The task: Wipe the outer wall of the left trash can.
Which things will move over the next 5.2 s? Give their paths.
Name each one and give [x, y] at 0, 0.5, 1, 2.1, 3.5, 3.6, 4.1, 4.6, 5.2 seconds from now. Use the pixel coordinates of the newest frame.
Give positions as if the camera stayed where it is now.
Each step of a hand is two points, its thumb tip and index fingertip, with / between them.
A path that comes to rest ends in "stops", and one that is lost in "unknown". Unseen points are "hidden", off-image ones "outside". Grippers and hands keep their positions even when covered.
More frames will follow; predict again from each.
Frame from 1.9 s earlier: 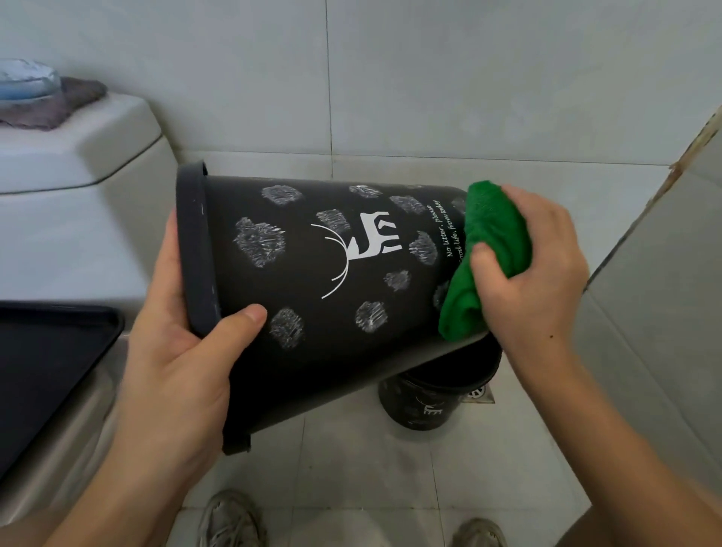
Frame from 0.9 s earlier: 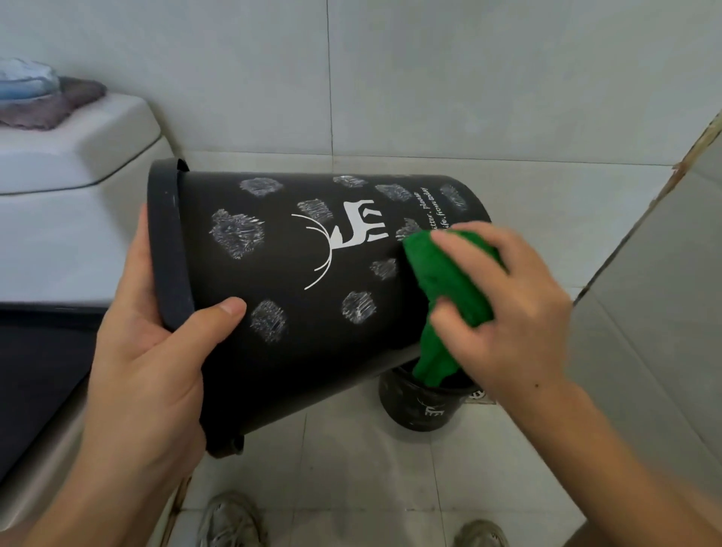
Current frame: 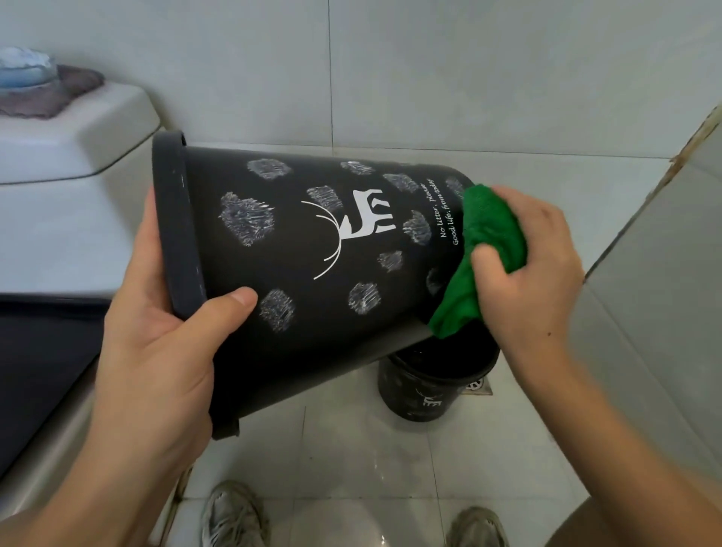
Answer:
black trash can with deer print: [310, 268] [314, 269] [328, 271] [321, 278] [331, 288] [330, 283] [342, 287] [339, 289] [359, 291]
green cleaning cloth: [481, 254] [464, 281] [462, 316] [464, 314] [413, 351] [446, 313] [406, 354] [451, 291] [416, 327]
left hand: [252, 294]/[196, 171] [244, 284]/[194, 163] [269, 290]/[220, 168] [254, 300]/[210, 178] [280, 302]/[229, 190] [278, 302]/[225, 187] [293, 308]/[238, 187] [306, 317]/[251, 195] [313, 317]/[261, 193]
right hand: [485, 244]/[490, 186] [458, 256]/[469, 211] [454, 291]/[456, 251] [464, 292]/[454, 259] [413, 319]/[397, 283] [447, 284]/[439, 247] [403, 325]/[387, 285] [460, 250]/[457, 204] [415, 298]/[402, 250]

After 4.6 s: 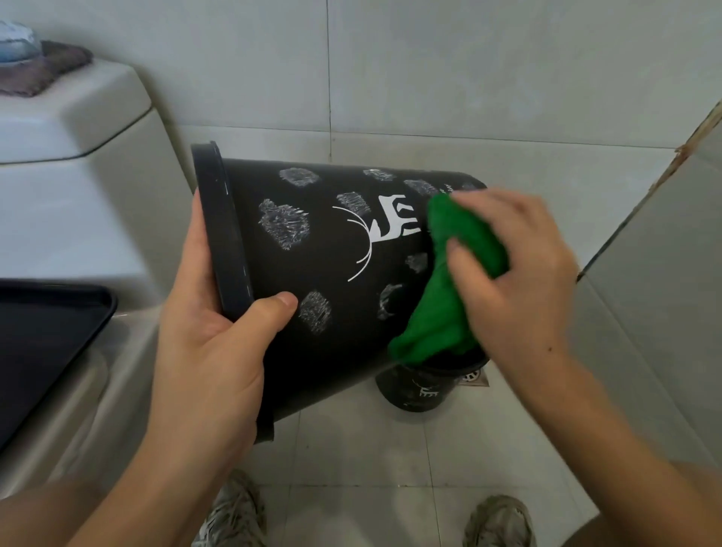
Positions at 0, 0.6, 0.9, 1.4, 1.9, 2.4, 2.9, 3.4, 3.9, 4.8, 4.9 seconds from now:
black trash can with deer print: [333, 275] [354, 278] [351, 274] [339, 271] [337, 266] [341, 261] [343, 265] [345, 263] [346, 270] [339, 269] [340, 276]
green cleaning cloth: [449, 280] [412, 315] [475, 276] [460, 296] [447, 307] [469, 286] [438, 323] [461, 296] [431, 339] [425, 313] [406, 331]
left hand: [299, 303]/[241, 175] [305, 303]/[251, 173] [308, 311]/[255, 172] [306, 311]/[249, 169] [289, 310]/[234, 169] [302, 319]/[247, 170] [299, 311]/[245, 166] [302, 316]/[244, 164] [303, 322]/[254, 171] [289, 298]/[236, 171] [293, 298]/[232, 171]
right hand: [459, 237]/[457, 190] [412, 286]/[399, 237] [476, 236]/[469, 191] [464, 247]/[450, 207] [449, 264]/[439, 224] [473, 231]/[462, 200] [438, 273]/[426, 237] [463, 247]/[452, 211] [430, 291]/[411, 258] [433, 266]/[423, 232] [402, 295]/[389, 259]

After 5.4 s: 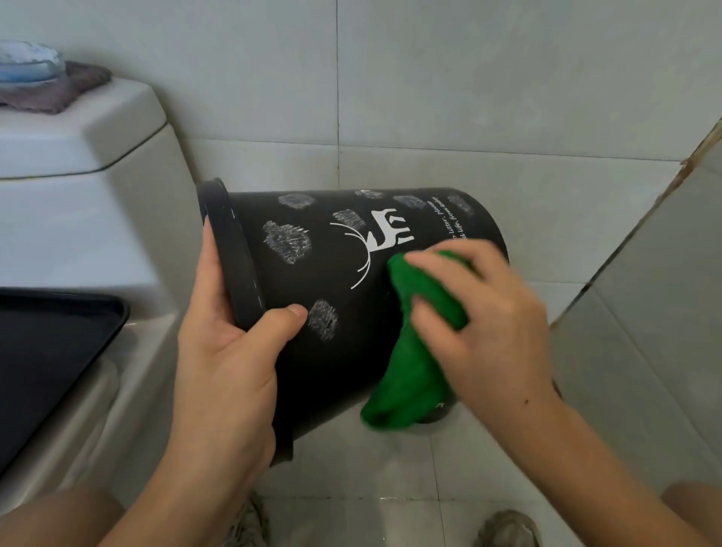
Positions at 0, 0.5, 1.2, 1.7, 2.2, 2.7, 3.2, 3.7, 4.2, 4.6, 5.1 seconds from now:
black trash can with deer print: [344, 295] [351, 303] [362, 295] [361, 306] [370, 300] [372, 313] [361, 305] [338, 314] [331, 286] [360, 278] [346, 289]
green cleaning cloth: [417, 338] [405, 378] [358, 373] [401, 331] [356, 382] [407, 349] [416, 324] [332, 394] [394, 324] [374, 364] [483, 284]
left hand: [308, 312]/[253, 196] [308, 311]/[259, 198] [331, 296]/[277, 202] [335, 300]/[284, 211] [332, 298]/[284, 213] [322, 300]/[282, 220] [328, 293]/[280, 211] [286, 280]/[250, 218] [315, 297]/[259, 207] [300, 284]/[256, 198] [286, 306]/[248, 204]
right hand: [421, 291]/[409, 254] [400, 338]/[384, 299] [349, 317]/[355, 281] [403, 272]/[416, 248] [349, 329]/[358, 295] [412, 286]/[422, 258] [425, 269]/[438, 247] [335, 380]/[311, 339] [409, 292]/[397, 246] [385, 328]/[357, 299] [475, 246]/[506, 208]

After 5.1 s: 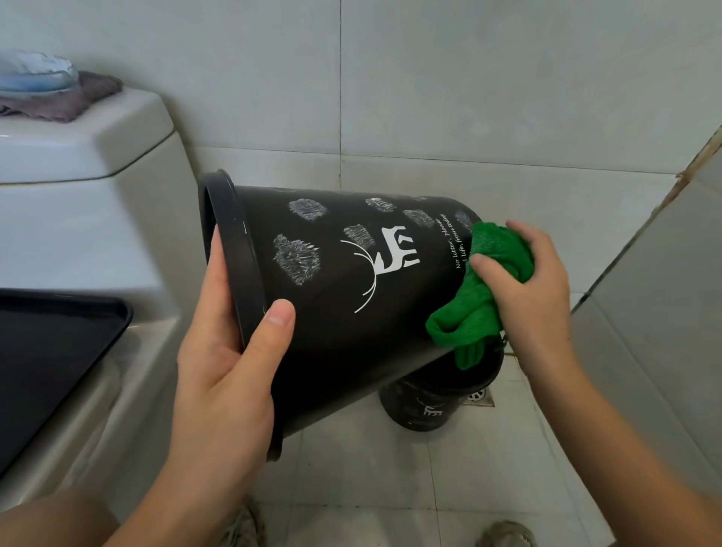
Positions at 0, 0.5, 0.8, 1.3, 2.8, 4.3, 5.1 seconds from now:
black trash can with deer print: [344, 293] [343, 289] [348, 289] [341, 336] [334, 305] [322, 280] [332, 297]
green cleaning cloth: [479, 291] [499, 313] [503, 315] [486, 344] [493, 323] [489, 323] [462, 348]
left hand: [286, 309]/[252, 211] [302, 320]/[269, 210] [297, 352]/[278, 240] [262, 270]/[287, 253] [265, 294]/[271, 230] [246, 284]/[246, 220] [268, 297]/[264, 230]
right hand: [471, 254]/[502, 218] [487, 281]/[497, 251] [490, 283]/[495, 260] [476, 311]/[485, 286] [500, 281]/[495, 250] [496, 281]/[488, 246] [460, 305]/[456, 271]

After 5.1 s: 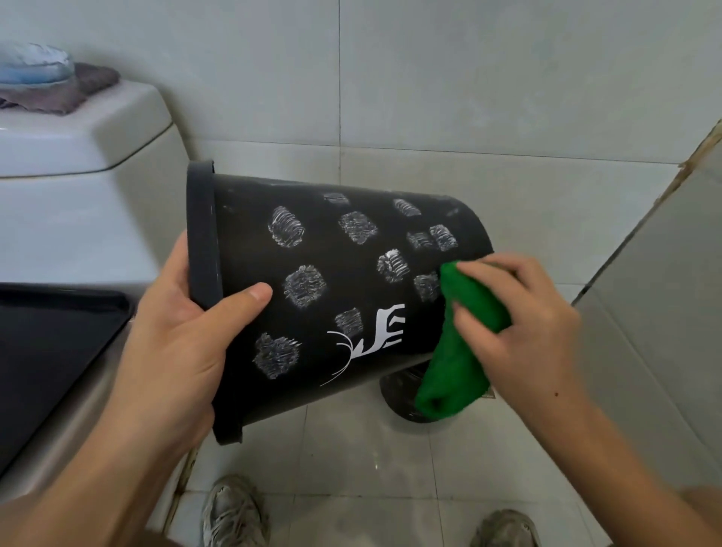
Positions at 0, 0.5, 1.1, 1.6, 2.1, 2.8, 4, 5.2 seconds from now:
black trash can with deer print: [333, 288] [345, 290] [366, 306] [348, 302] [341, 304] [354, 302] [344, 295] [349, 294]
green cleaning cloth: [463, 338] [469, 298] [461, 314] [450, 296] [494, 271] [478, 274] [445, 302] [427, 304]
left hand: [269, 288]/[264, 220] [310, 307]/[294, 235] [316, 317]/[320, 247] [299, 301]/[297, 243] [274, 291]/[274, 233] [302, 312]/[310, 254] [293, 303]/[298, 242] [314, 286]/[299, 220]
right hand: [461, 296]/[457, 262] [480, 248]/[483, 216] [478, 250]/[481, 239] [425, 306]/[459, 239] [510, 260]/[515, 225] [461, 269]/[508, 219] [451, 286]/[457, 246] [429, 284]/[435, 235]

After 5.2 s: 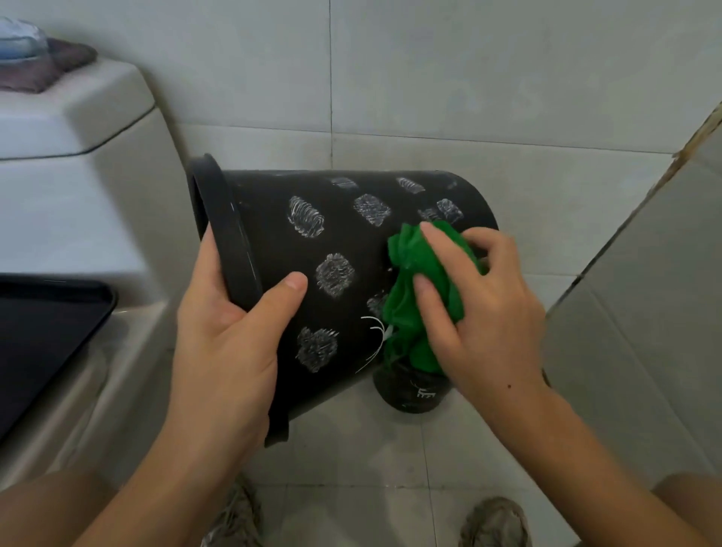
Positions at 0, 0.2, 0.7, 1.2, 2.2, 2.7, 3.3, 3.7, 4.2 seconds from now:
black trash can with deer print: [338, 282] [338, 292] [339, 279] [339, 281] [325, 315] [335, 309] [340, 305] [338, 309] [344, 313]
green cleaning cloth: [420, 293] [378, 347] [402, 318] [398, 326] [352, 355] [337, 402] [343, 378] [335, 392] [344, 364]
left hand: [301, 274]/[285, 204] [294, 274]/[283, 212] [316, 274]/[289, 199] [308, 274]/[283, 203] [306, 279]/[292, 227] [314, 278]/[294, 225] [310, 281]/[302, 225] [305, 282]/[297, 229] [314, 289]/[307, 236]
right hand: [422, 273]/[428, 222] [379, 331]/[365, 280] [405, 300]/[404, 251] [403, 302]/[395, 254] [360, 335]/[335, 297] [335, 386]/[307, 354] [340, 369]/[316, 327] [337, 381]/[309, 344] [343, 352]/[319, 318]

